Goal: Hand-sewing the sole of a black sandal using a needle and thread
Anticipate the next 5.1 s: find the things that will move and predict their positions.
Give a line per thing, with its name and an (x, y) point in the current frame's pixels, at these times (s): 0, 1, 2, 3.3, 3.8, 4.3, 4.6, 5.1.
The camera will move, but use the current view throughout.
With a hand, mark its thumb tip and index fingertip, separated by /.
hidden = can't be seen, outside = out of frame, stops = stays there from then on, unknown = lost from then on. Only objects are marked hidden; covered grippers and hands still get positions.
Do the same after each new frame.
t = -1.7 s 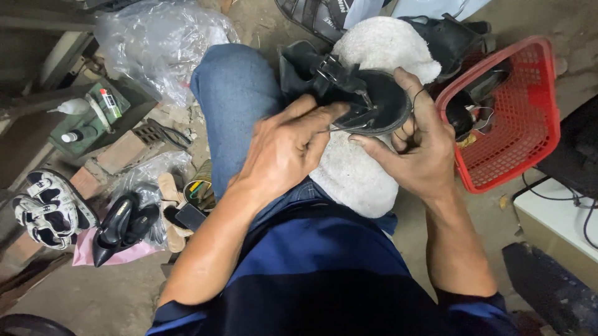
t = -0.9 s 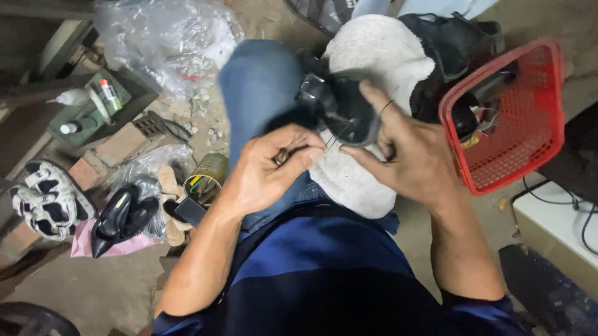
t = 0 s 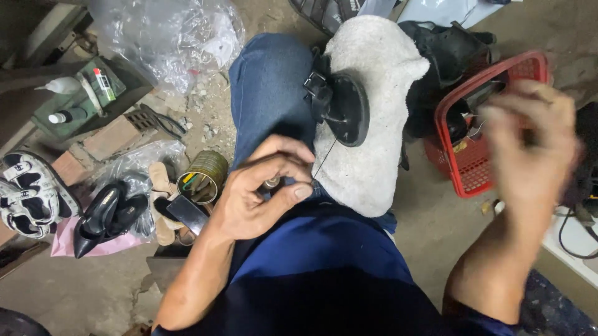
black buckled sandal: (338, 105) (355, 107) (371, 105) (387, 108) (379, 110) (385, 92) (373, 93) (368, 94)
sewing awl needle: (274, 182) (326, 154) (360, 151) (397, 132) (372, 132) (366, 125) (367, 121) (374, 119)
black thread: (324, 159) (361, 143) (391, 144) (408, 125) hidden hidden hidden hidden
left hand: (307, 189)/(309, 186) (356, 146)/(363, 137) (380, 143)/(386, 137) (365, 159)/(391, 134) (343, 157)/(371, 133) (332, 148)/(365, 122) (331, 145)/(366, 120) (335, 145)/(372, 119)
right hand: (499, 119)/(508, 123) (368, 152)/(377, 124) (407, 140)/(403, 156) (424, 133)/(419, 156) (392, 143)/(395, 145) (391, 130)/(391, 125) stops

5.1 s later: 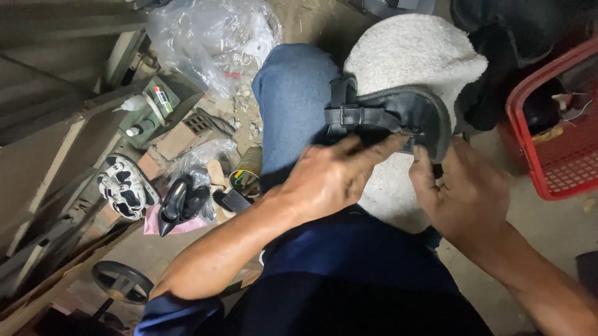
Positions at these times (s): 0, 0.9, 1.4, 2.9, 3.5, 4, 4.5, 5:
black buckled sandal: (388, 117) (370, 119) (327, 137) (331, 137) (335, 142) (348, 141) stops
sewing awl needle: (404, 135) (372, 145) (296, 153) (306, 147) (278, 158) (292, 163) (301, 163) (306, 173)
black thread: hidden hidden (423, 164) (363, 165) (335, 147) (319, 171) (319, 166) (332, 174)
left hand: (359, 163)/(400, 137) (355, 158)/(376, 142) (302, 160)/(311, 152) (316, 158)/(302, 165) (286, 170)/(263, 176) (295, 170)/(272, 175) (300, 166)/(282, 179) (302, 177)/(299, 194)
right hand: (419, 150)/(428, 138) (390, 169)/(406, 156) (457, 148)/(469, 143) (382, 175)/(364, 162) (358, 162)/(354, 145) (411, 207)/(388, 212) (357, 207)/(366, 198) (339, 186)/(338, 186)

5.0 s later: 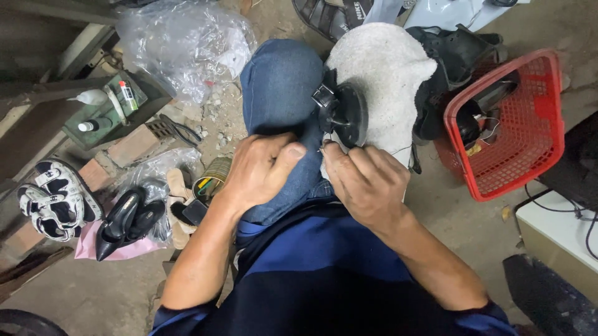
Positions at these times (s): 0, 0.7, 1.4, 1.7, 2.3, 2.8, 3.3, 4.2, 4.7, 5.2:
black buckled sandal: (342, 109) (344, 108) (371, 98) (365, 102) (371, 103) (349, 111) (349, 111) (361, 122) (356, 121) (355, 122)
sewing awl needle: (299, 143) (304, 144) (312, 119) (335, 130) (354, 141) (298, 160) (311, 172) (351, 188) (358, 193) (352, 174)
black thread: (327, 137) (330, 130) (361, 109) (375, 120) (398, 120) (352, 134) (338, 143) (371, 157) (381, 161) (399, 155)
left hand: (298, 142)/(289, 168) (318, 139)/(314, 159) (345, 108)/(338, 132) (347, 125)/(328, 142) (365, 129)/(369, 128) (326, 157)/(328, 154) (337, 170)/(322, 186) (358, 184)/(344, 197) (374, 183)/(366, 192) (341, 189)/(350, 175)
right hand: (333, 149)/(331, 151) (348, 134)/(371, 107) (395, 106)/(384, 138) (392, 113)/(383, 141) (408, 111)/(396, 147) (407, 141)/(412, 165) (501, 139)/(470, 164) (389, 159)/(408, 171) (373, 144)/(381, 154) (381, 146)/(389, 156)

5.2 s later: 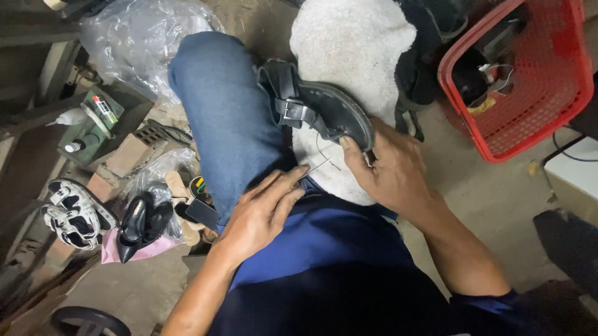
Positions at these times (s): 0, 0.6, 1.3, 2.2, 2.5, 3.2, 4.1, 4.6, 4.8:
black buckled sandal: (316, 107) (310, 108) (308, 110) (280, 123) (285, 125) (285, 117) (274, 126) stops
sewing awl needle: (314, 168) (321, 149) (323, 140) (258, 143) (259, 148) (268, 148) (182, 189) (241, 164) (245, 167)
black thread: (321, 152) (321, 152) hidden (347, 126) (325, 124) (307, 139) (285, 144) (290, 173) (245, 169)
left hand: (302, 187)/(312, 170) (302, 184)/(314, 152) (292, 170)/(318, 135) (250, 146)/(250, 144) (264, 153)/(255, 149) (268, 149)/(249, 161) (201, 186)/(179, 201) (233, 165)/(218, 184) (237, 170)/(225, 186)
right hand: (341, 134)/(354, 143) (347, 142)/(352, 138) (332, 144)/(346, 147) (426, 102)/(431, 86) (316, 161)/(320, 159) (310, 166)/(300, 137) (320, 154)/(304, 147) (384, 215)/(369, 213) (315, 189)/(313, 156)

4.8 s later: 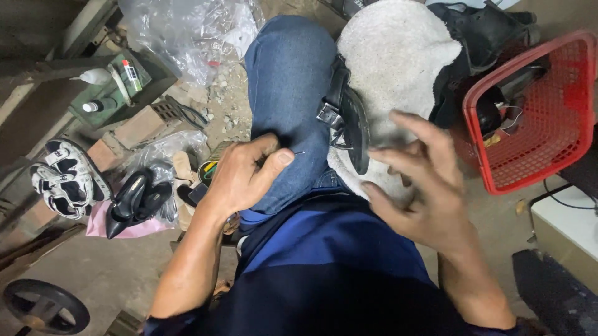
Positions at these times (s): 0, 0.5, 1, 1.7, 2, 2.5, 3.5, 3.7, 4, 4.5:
black buckled sandal: (346, 117) (347, 119) (341, 111) (372, 105) (378, 100) (372, 103) (349, 109) stops
sewing awl needle: (291, 154) (308, 152) (301, 187) (338, 169) (363, 149) (334, 148) (304, 166) (328, 168) (331, 168) (348, 159)
black thread: (336, 147) (338, 147) (335, 161) (356, 141) (384, 122) (364, 130) (357, 164) (348, 155) (347, 148) (412, 146)
left hand: (288, 155)/(264, 171) (324, 149)/(326, 129) (330, 187)/(320, 195) (345, 151)/(327, 166) (358, 142)/(367, 110) (354, 142)/(360, 134) (324, 162)/(316, 172) (356, 174)/(356, 170) (335, 158)/(353, 151) (356, 156)/(365, 147)
right hand: (363, 185)/(373, 151) (351, 180)/(368, 112) (344, 176)/(349, 121) (369, 154)/(419, 84) (384, 154)/(429, 83) (360, 157)/(402, 86) (368, 177)/(369, 181) (352, 187)/(351, 190) (366, 178)/(381, 153) outside/(583, 241)

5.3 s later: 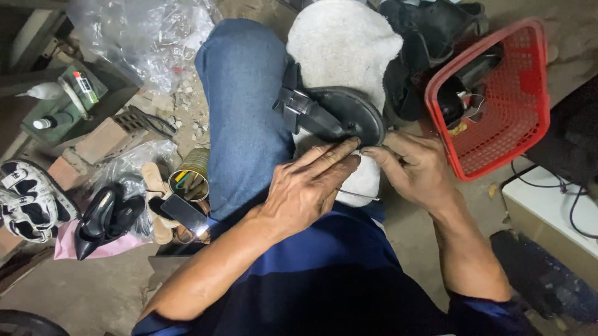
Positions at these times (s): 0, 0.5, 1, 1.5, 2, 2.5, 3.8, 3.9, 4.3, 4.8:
black buckled sandal: (329, 110) (331, 111) (255, 68) (326, 88) (348, 82) (348, 84) (315, 97) (315, 97) (316, 92) (303, 97)
sewing awl needle: (351, 194) (351, 194) (312, 260) (355, 253) (361, 147) (373, 138) (328, 142) (332, 139) (339, 135) (311, 138)
black thread: (360, 149) (359, 148) (329, 148) (357, 165) (382, 154) stops
left hand: (347, 168)/(356, 169) (349, 171)/(357, 167) (313, 208)/(327, 203) (344, 218)/(355, 204) (335, 182)/(350, 147) (334, 171)/(361, 147) (301, 179)/(325, 144) (303, 175)/(328, 141) (311, 166)/(337, 137) (303, 153)/(317, 138)
right hand: (369, 148)/(369, 149) (369, 136)/(371, 153) (362, 140)/(356, 182) (370, 149)/(379, 179) (385, 143)/(383, 162) (387, 146)/(382, 152) (346, 147)/(354, 153) (348, 145)/(356, 151) (348, 142)/(356, 142) (328, 146)/(336, 145)

